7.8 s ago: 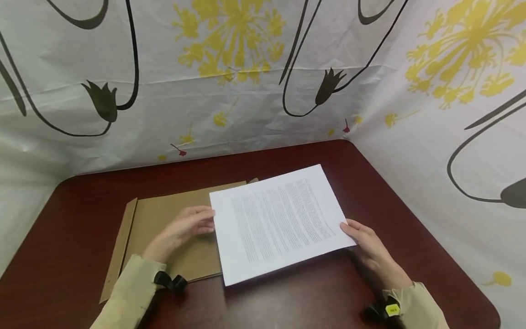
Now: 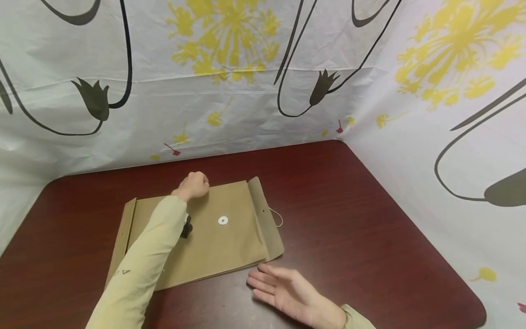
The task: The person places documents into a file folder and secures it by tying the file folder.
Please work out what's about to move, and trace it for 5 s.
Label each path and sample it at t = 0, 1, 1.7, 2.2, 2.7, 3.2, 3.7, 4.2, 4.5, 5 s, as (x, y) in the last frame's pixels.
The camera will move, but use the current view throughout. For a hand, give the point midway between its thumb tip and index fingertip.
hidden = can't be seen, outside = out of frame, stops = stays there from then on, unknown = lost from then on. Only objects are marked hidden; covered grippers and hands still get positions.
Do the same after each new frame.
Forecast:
brown string-tie file envelope: (196, 234) (209, 249) (243, 251) (245, 249) (246, 249) (247, 251) stops
left hand: (210, 186) (191, 208) (196, 230) (198, 217) (200, 192) (206, 195) (206, 199) (213, 206) stops
right hand: (268, 267) (283, 220) (285, 197) (283, 192) (275, 183) (272, 186) (277, 187) (270, 191) (268, 193) (263, 194)

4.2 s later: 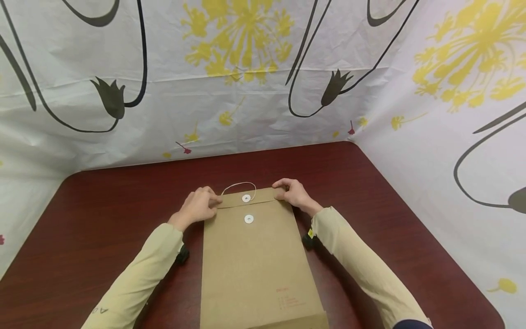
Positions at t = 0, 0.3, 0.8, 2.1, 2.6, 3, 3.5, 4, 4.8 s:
right hand: (279, 191) (277, 193) (272, 194) (272, 210) (261, 209) (256, 211) (255, 196) (264, 263) unknown

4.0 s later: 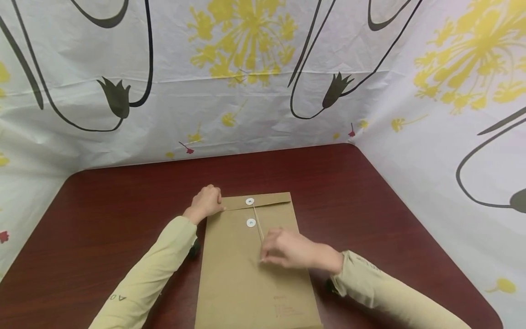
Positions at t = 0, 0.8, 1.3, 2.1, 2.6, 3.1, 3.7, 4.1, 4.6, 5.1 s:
brown string-tie file envelope: (254, 257) (255, 256) (255, 255) (259, 249) (262, 240) (260, 233) stops
left hand: (226, 207) (230, 202) (229, 202) (209, 208) (197, 232) (200, 251) (202, 259) (208, 259) stops

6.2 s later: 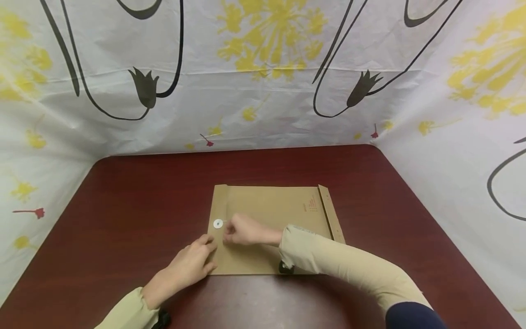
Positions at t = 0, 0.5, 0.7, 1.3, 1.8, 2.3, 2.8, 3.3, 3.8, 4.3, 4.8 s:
left hand: (221, 256) (220, 257) (220, 257) (221, 256) (214, 234) (207, 232) (212, 233) (206, 224) (205, 209) (220, 248) (220, 253)
right hand: (232, 241) (212, 231) (208, 231) (209, 219) (230, 203) (234, 204) (234, 206) (233, 207) (233, 206) (229, 205) (209, 215)

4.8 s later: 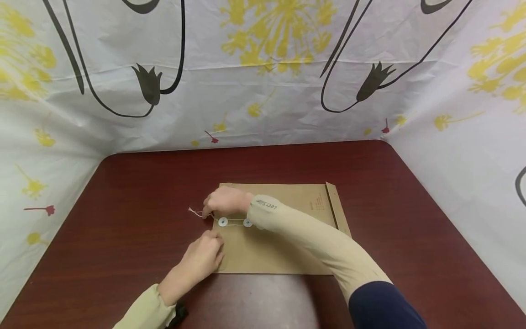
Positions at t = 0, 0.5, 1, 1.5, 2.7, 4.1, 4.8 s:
left hand: (225, 253) (224, 253) (223, 254) (224, 253) (223, 254) (223, 254) (254, 228)
right hand: (214, 213) (217, 212) (223, 205) (227, 208) (259, 213) (239, 195) (240, 197)

